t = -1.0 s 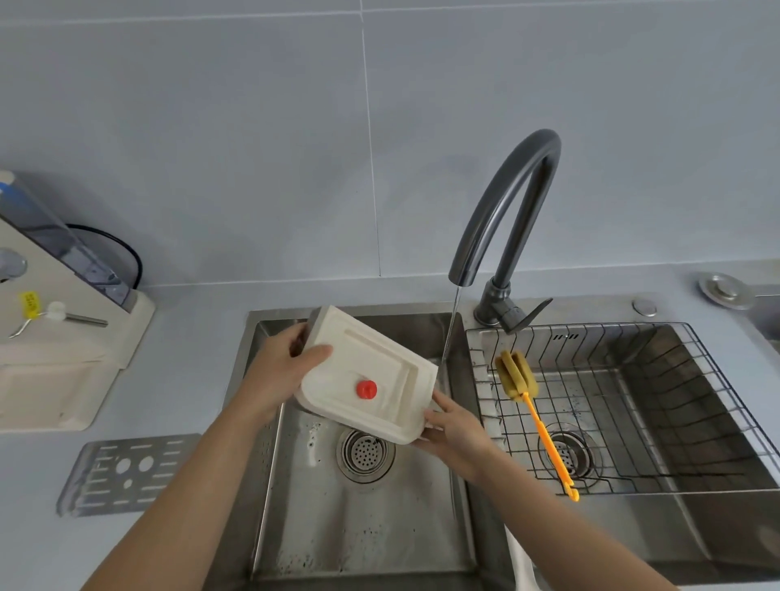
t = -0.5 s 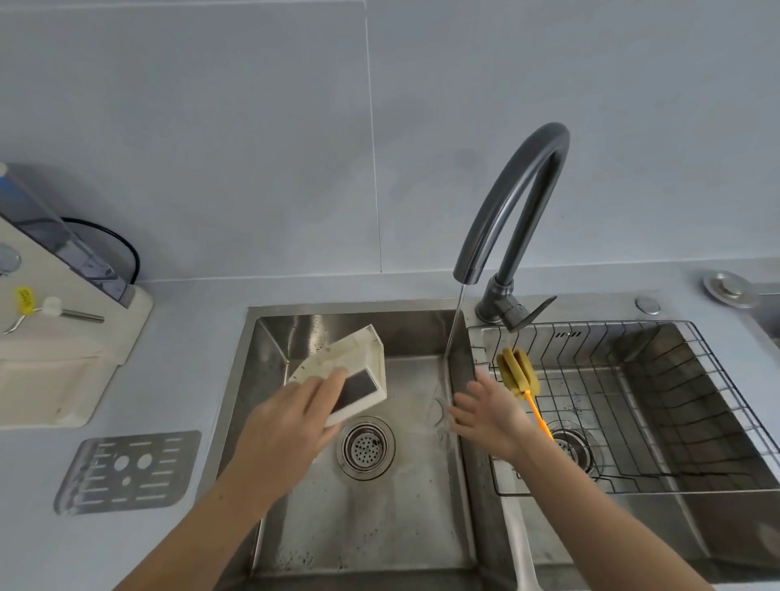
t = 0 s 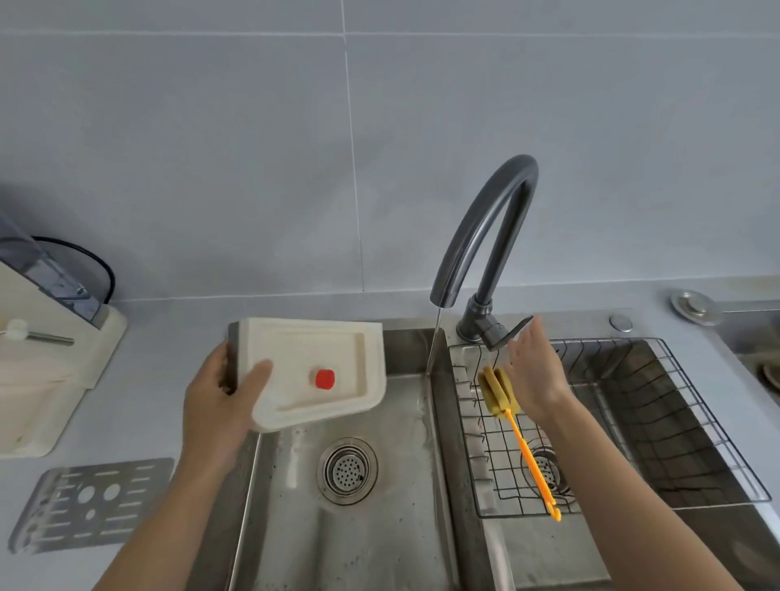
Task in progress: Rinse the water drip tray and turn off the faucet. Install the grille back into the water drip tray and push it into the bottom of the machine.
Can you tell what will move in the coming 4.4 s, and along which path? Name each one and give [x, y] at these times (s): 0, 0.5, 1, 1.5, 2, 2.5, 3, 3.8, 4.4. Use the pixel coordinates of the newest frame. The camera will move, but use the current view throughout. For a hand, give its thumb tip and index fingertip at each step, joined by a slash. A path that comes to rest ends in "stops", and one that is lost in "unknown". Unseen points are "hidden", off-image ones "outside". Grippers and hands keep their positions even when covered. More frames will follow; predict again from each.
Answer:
cream drip tray with red float: [312, 370] [342, 373] [340, 395] [317, 491] [339, 477] [326, 479] [242, 440] [6, 586] outside
left hand: [267, 359]/[258, 337] [264, 356]/[282, 357] [264, 375]/[280, 380] [296, 404]/[288, 424] [302, 401]/[292, 426] [260, 431]/[265, 451] [147, 444]/[164, 408] outside outside
right hand: [526, 327]/[515, 336] [515, 295]/[512, 311] [437, 354]/[451, 325] [345, 559]/[320, 561] [378, 526]/[354, 546] [388, 501]/[376, 503] [319, 439]/[297, 423] [81, 590]/[91, 555] outside/[135, 580]

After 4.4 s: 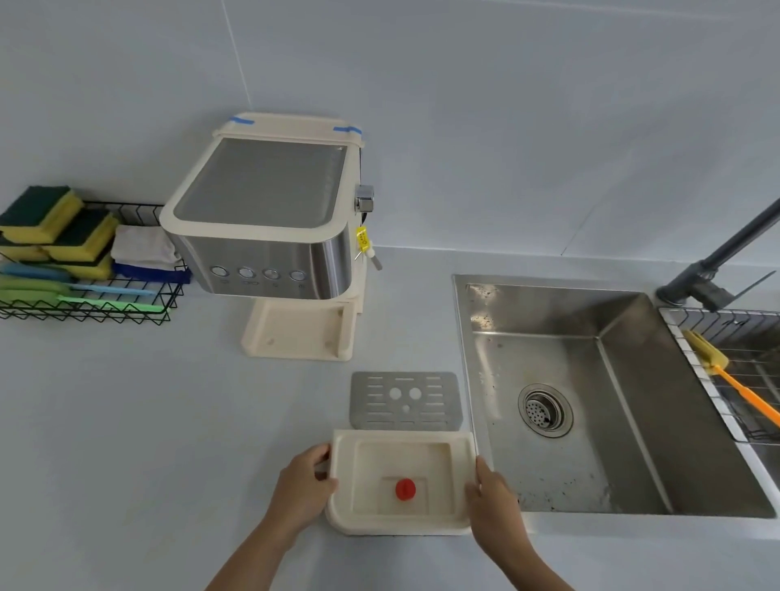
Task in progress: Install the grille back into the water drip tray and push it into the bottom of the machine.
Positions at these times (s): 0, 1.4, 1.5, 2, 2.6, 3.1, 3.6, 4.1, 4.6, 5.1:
cream drip tray with red float: [403, 481] [405, 483] [405, 483] [405, 483] [405, 483] [405, 483] [405, 483] [410, 483] [362, 433] [284, 362]
slotted metal grille: [406, 401] [408, 402] [409, 401] [414, 378] [409, 478] [406, 478] [406, 479] [411, 481] [362, 430] [277, 357]
left hand: [332, 485]/[346, 452] [352, 382]/[355, 382] [354, 382]/[361, 388] [347, 370]/[367, 369] [339, 469]/[354, 478] [347, 463]/[359, 473] [345, 467]/[322, 440] [352, 493]/[355, 482] [297, 442]/[301, 432] [227, 359]/[228, 361]
right hand: [472, 483]/[469, 459] [461, 387]/[462, 382] [463, 389]/[462, 383] [477, 394]/[466, 382] [472, 476]/[449, 471] [457, 483]/[444, 473] [468, 486]/[463, 453] [472, 483]/[470, 457] [439, 444]/[418, 426] [342, 377]/[321, 361]

